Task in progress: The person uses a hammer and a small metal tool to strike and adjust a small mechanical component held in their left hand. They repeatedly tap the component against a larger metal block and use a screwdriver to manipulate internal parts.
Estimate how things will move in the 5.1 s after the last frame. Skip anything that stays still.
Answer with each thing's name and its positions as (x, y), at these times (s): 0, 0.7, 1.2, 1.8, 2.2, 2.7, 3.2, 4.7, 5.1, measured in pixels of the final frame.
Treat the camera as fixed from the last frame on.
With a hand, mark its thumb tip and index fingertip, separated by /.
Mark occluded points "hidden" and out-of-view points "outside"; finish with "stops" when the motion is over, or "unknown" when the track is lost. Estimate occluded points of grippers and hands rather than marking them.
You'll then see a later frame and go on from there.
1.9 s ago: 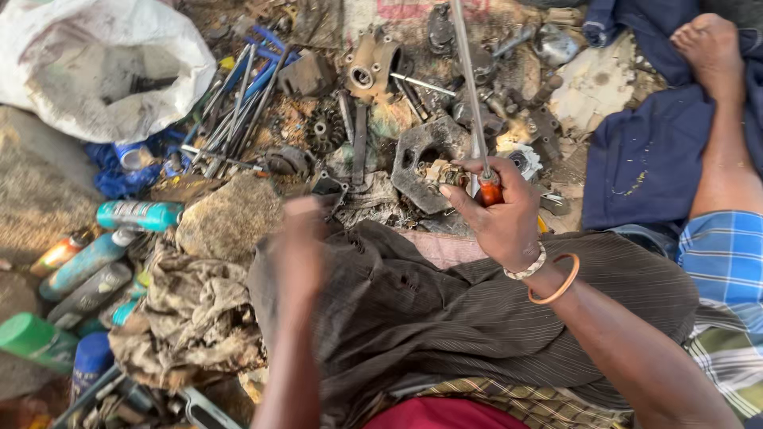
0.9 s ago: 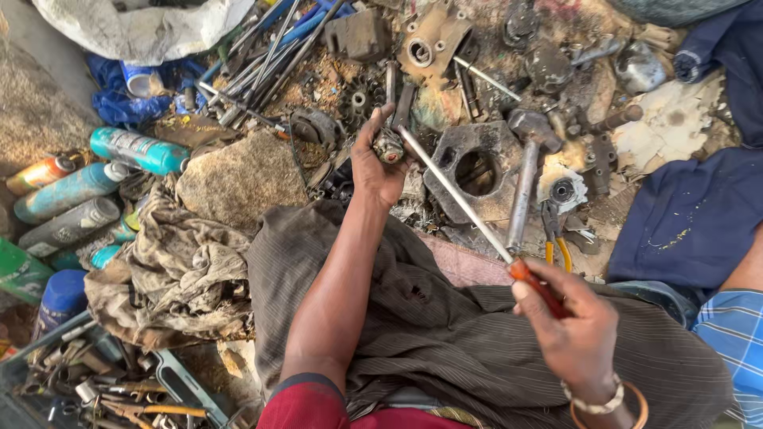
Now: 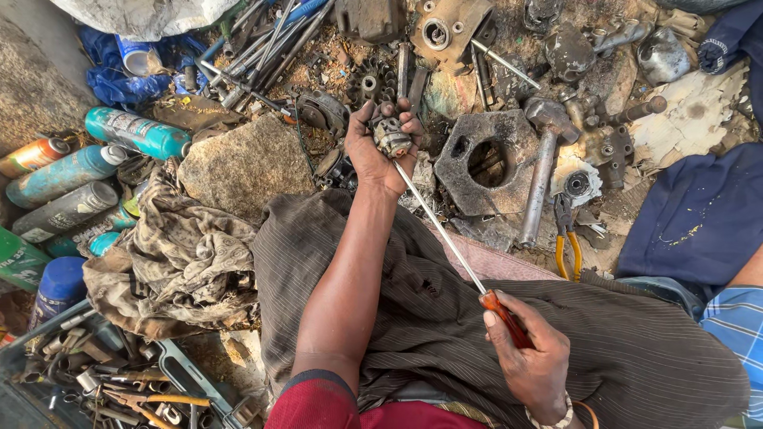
long screwdriver with red-orange handle: (459, 256) (470, 252) (468, 241) (476, 270) (478, 271) (473, 279) (477, 288) (479, 280) (474, 285)
small metal mechanical component: (392, 136) (397, 133) (390, 133) (427, 152) (433, 153) (436, 162) (439, 173) stops
left hand: (368, 104)/(385, 114) (380, 106)/(391, 109) (372, 111)/(381, 119) (408, 127)/(418, 136) (413, 131)/(422, 142) (416, 138)/(424, 149) (417, 144)/(427, 155) (429, 141)/(437, 152) (428, 143)/(436, 153)
right hand: (490, 319)/(499, 294) (504, 310)/(508, 285) (506, 298)/(516, 269) (473, 285)/(481, 285) (470, 281)/(476, 280) (466, 265)/(452, 261) (465, 258)/(453, 259) (461, 252)/(452, 248) (455, 252)/(460, 250)

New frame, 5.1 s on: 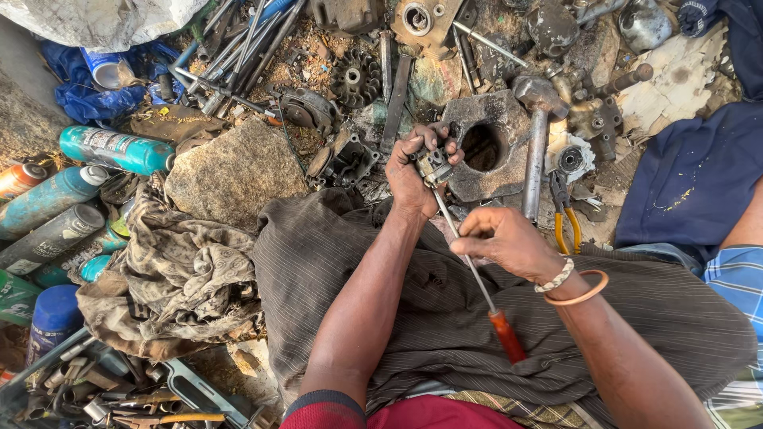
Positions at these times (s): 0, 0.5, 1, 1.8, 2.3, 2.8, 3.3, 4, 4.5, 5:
long screwdriver with red-orange handle: (477, 276) (472, 274) (484, 244) (487, 252) (363, 126) (508, 250) (523, 216) (458, 249) (464, 255) (463, 258)
small metal mechanical component: (433, 164) (433, 160) (450, 174) (389, 139) (393, 146) (397, 152) (400, 153) (391, 146) (383, 150) (382, 150)
left hand: (416, 139)/(425, 148) (419, 132)/(427, 142) (434, 129)/(440, 138) (402, 121)/(402, 138) (353, 135)/(353, 134) (379, 132)/(386, 124) (375, 114)/(387, 116) (336, 113)/(374, 124) (333, 117)/(367, 130) (331, 122)/(367, 131)
right hand: (454, 246)/(459, 242) (444, 233)/(440, 228) (456, 177)/(454, 181) (468, 187)/(468, 191) (281, 45)/(305, 78) (490, 249)/(487, 252) (494, 238)/(492, 227) (493, 305)/(493, 280) (497, 311)/(499, 284) (496, 317)/(498, 292)

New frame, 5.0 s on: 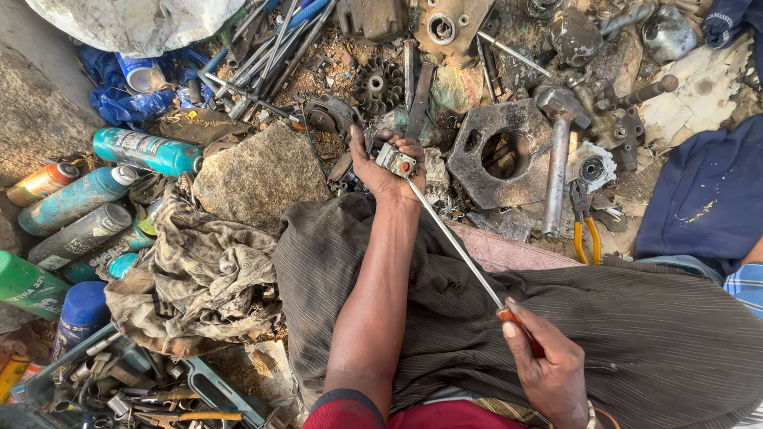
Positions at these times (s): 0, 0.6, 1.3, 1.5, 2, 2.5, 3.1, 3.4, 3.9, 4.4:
long screwdriver with red-orange handle: (475, 269) (493, 276) (501, 265) (501, 267) (500, 262) (495, 268) (491, 269) (494, 269) (496, 272) (498, 283)
small metal mechanical component: (397, 160) (412, 153) (422, 158) (423, 159) (426, 158) (432, 162) (424, 162) (427, 160) (435, 164) (440, 174)
left hand: (348, 131)/(383, 141) (382, 110)/(402, 131) (394, 121)/(412, 139) (397, 121)/(415, 139) (403, 121)/(419, 140) (413, 124)/(428, 142) (397, 124)/(413, 142) (403, 122)/(420, 141) (415, 124)/(430, 144) (422, 134)/(437, 153)
right hand: (507, 331)/(510, 305) (532, 319)/(513, 311) (516, 277)/(501, 271) (505, 274)/(496, 278) (491, 268)/(496, 267) (491, 244)/(472, 242) (476, 244)/(463, 248) (477, 244)/(467, 247) (479, 253)/(472, 256) (476, 262)/(479, 259)

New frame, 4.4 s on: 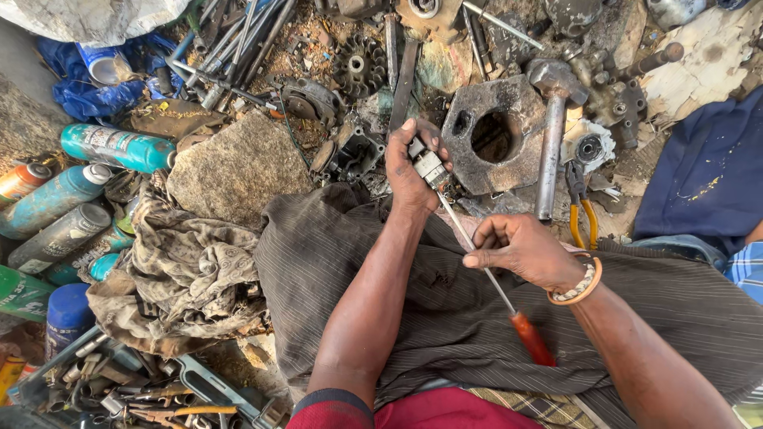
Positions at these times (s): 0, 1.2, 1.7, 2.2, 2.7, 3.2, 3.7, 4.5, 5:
long screwdriver with red-orange handle: (492, 278) (481, 282) (482, 285) (479, 288) (505, 256) (493, 258) (490, 260) (464, 191) (493, 252)
small metal mechanical component: (429, 167) (435, 173) (440, 172) (446, 174) (455, 181) (459, 173) (431, 149) (382, 147) (402, 145)
left hand: (408, 124)/(425, 144) (417, 128)/(432, 150) (427, 129)/(441, 152) (434, 127)/(449, 151) (441, 123)/(448, 140) (453, 125)/(446, 145) (451, 120)/(440, 141) (341, 120)/(365, 129) (374, 104)/(391, 120)
right hand: (469, 257)/(473, 252) (458, 262)/(469, 254) (458, 255)/(458, 252) (455, 252)/(452, 245) (474, 188)/(477, 192) (470, 188)/(470, 189) (472, 194)/(467, 194) (401, 117)/(401, 137) (502, 293)/(491, 275)

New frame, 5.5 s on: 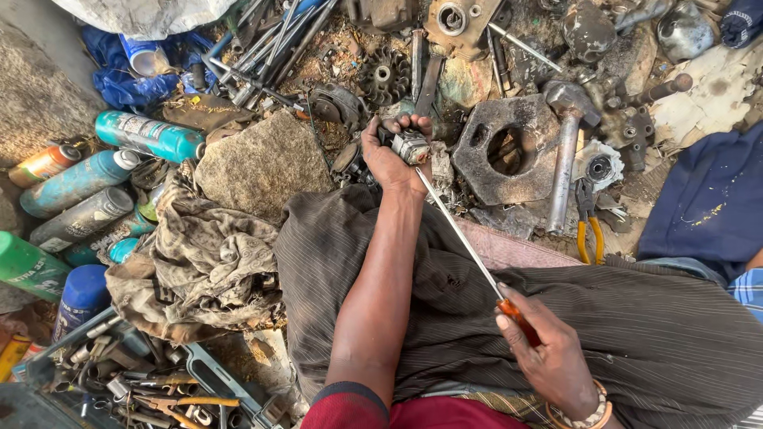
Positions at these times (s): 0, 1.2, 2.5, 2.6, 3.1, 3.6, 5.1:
long screwdriver with red-orange handle: (479, 262) (493, 275) (493, 290) (489, 290) stops
small metal mechanical component: (410, 147) (452, 167) (467, 176) (466, 179) stops
left hand: (374, 118)/(392, 134) (428, 130)/(444, 152) (449, 138)/(463, 165) (448, 137)/(464, 166) (455, 144)/(469, 171) stops
right hand: (499, 325)/(502, 288) (511, 289)/(490, 285) (484, 286)/(481, 280) (481, 292)/(489, 280) (482, 280)/(474, 279) (488, 280)/(473, 279) (473, 283)/(476, 281)

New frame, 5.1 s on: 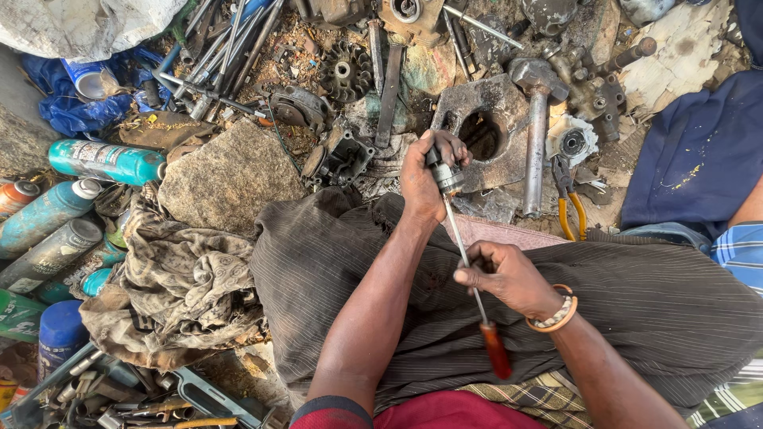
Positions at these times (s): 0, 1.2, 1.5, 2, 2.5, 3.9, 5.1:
small metal mechanical component: (444, 175) (447, 161) (424, 156) (437, 146) (456, 156) (420, 144) (223, 76)
steel hammer: (536, 127) (536, 127) (536, 127) (536, 127) (536, 127) (499, 167) (528, 159)
left hand: (427, 135)/(444, 159) (430, 123)/(451, 139) (396, 138)/(420, 145) (422, 119)/(434, 138) (445, 126)/(456, 144) (428, 137)/(415, 139) (260, 63)/(237, 68)
right hand: (459, 276)/(463, 273) (495, 200)/(483, 187) (552, 116)/(565, 95) (425, 168)/(449, 127) (456, 173)/(468, 153) (491, 206)/(509, 206) (513, 175)/(515, 183)

